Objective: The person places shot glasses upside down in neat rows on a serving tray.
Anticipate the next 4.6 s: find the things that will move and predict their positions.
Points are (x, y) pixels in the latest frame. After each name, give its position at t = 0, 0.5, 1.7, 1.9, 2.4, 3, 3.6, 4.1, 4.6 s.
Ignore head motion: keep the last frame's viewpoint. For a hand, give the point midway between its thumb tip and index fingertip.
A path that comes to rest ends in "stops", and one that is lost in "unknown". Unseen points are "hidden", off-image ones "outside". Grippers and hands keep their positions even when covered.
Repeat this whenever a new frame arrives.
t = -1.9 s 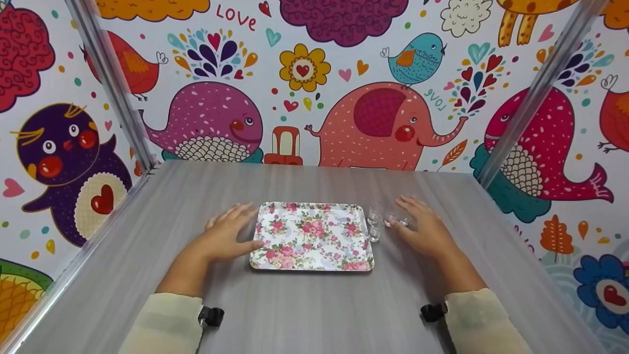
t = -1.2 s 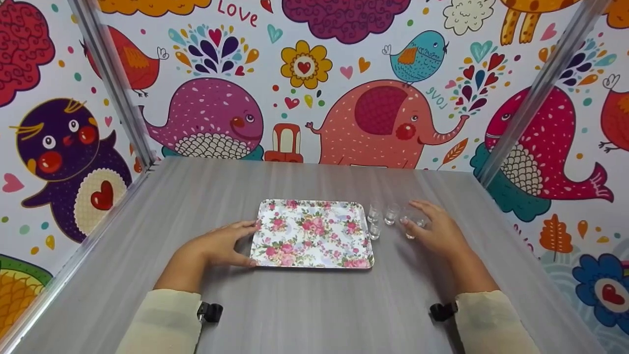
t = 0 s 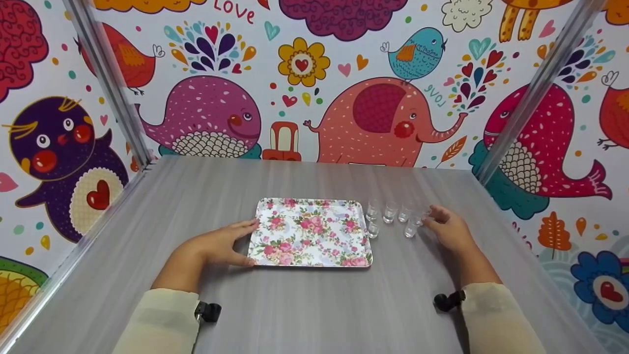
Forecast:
clear shot glass: (420, 217) (420, 218) (422, 205) (410, 197) (364, 187) (306, 187) (292, 200) (278, 221) (275, 236)
right hand: (424, 216) (421, 225) (419, 206) (407, 198) (361, 193) (301, 199) (286, 207) (274, 226) (271, 242)

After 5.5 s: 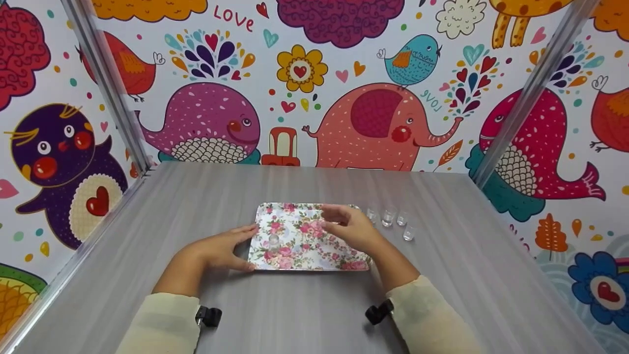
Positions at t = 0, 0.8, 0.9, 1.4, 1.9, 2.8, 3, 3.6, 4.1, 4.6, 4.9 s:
clear shot glass: (409, 232) (409, 232) (409, 232) (409, 232) (409, 232) (410, 232) (410, 230) (403, 215) (378, 204) (344, 199) (324, 200)
right hand: (320, 221) (385, 213) (390, 213) (404, 211) (407, 220) (406, 239) (407, 237) (399, 220) (373, 211) (339, 212) (318, 214)

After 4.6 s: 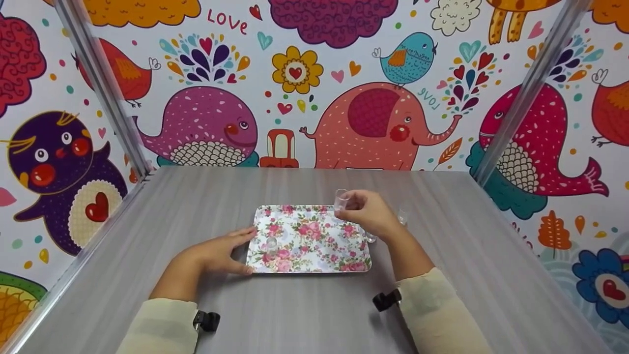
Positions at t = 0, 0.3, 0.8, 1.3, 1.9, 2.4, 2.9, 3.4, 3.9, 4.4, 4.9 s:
clear shot glass: (341, 201) (320, 201) (299, 209) (292, 212) (292, 221) (288, 236) (287, 242) stops
right hand: (337, 213) (315, 216) (296, 224) (293, 221) (290, 225) (284, 241) (283, 248) (301, 229) (341, 208) (380, 203) (399, 201)

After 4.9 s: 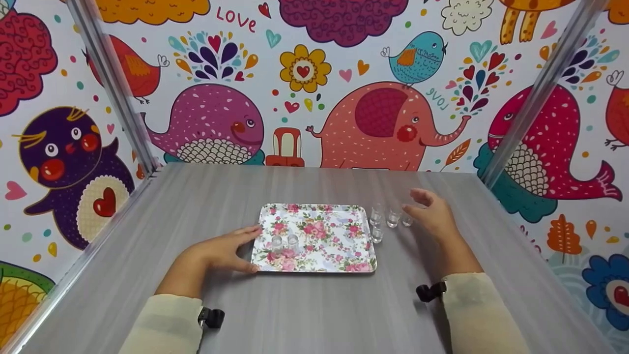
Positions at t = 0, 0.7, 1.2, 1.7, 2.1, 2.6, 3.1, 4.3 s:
clear shot glass: (407, 220) (408, 218) (409, 217) (411, 212) (409, 205) (392, 201) (352, 197) (309, 209)
right hand: (405, 202) (405, 225) (408, 225) (410, 217) (409, 207) (390, 207) (348, 206) (308, 222)

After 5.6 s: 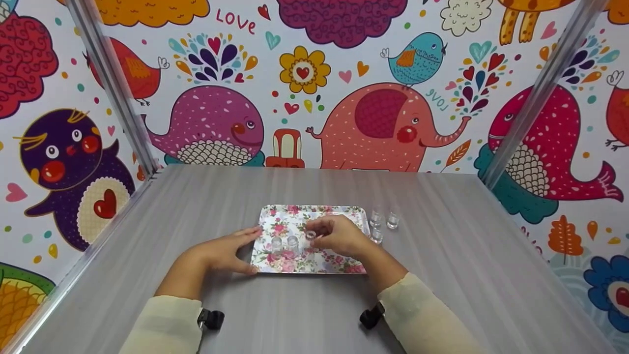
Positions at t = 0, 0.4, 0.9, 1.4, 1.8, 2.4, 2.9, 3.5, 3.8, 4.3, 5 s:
clear shot glass: (393, 220) (393, 220) (393, 220) (393, 220) (393, 220) (394, 220) (395, 219) (396, 213) (397, 208) (394, 200) (364, 199)
right hand: (307, 241) (306, 247) (317, 236) (371, 199) (393, 197) (391, 220) (390, 225) (392, 218) (394, 213) (390, 207) (358, 210)

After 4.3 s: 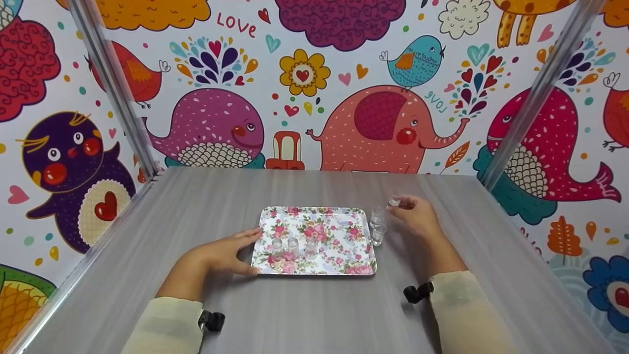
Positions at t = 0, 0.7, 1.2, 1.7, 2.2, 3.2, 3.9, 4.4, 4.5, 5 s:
clear shot glass: (394, 202) (364, 200) (346, 207) (336, 215) (331, 211) (331, 231) (329, 247) stops
right hand: (390, 209) (358, 212) (340, 221) (330, 229) (331, 222) (327, 232) (325, 240) (358, 221) (364, 220) (381, 219)

